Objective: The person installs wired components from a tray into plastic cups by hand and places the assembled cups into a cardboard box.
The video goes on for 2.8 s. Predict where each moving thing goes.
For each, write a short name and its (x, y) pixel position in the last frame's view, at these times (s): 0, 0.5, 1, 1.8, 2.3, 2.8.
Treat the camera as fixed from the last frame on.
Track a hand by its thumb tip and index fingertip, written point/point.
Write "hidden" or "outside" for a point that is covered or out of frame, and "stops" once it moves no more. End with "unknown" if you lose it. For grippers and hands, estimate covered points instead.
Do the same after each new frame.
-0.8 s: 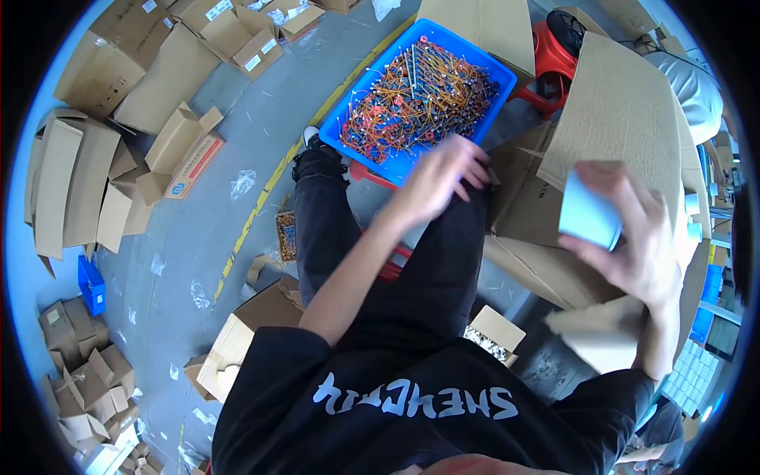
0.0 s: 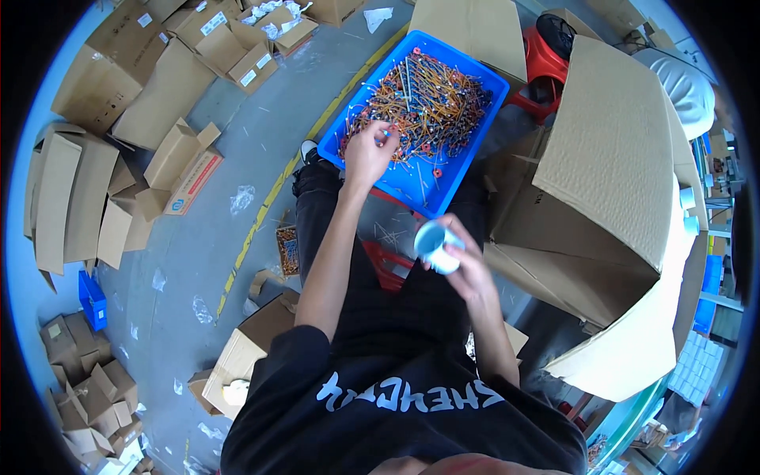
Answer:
light blue plastic cup: (438, 246) (407, 204) (417, 210) (391, 171) (360, 161) (358, 172)
red disc component with orange wires: hidden (411, 147) (428, 170) (477, 145) (378, 197) (371, 207)
left hand: (396, 136)/(385, 129) (394, 185)/(386, 160) (398, 197)/(400, 170) (372, 157)/(394, 146) (327, 152)/(352, 130) (318, 156)/(360, 139)
right hand: (448, 239)/(435, 226) (415, 171)/(398, 171) (411, 181)/(403, 180) (453, 154)/(441, 157) (394, 208)/(398, 228) (385, 212)/(387, 229)

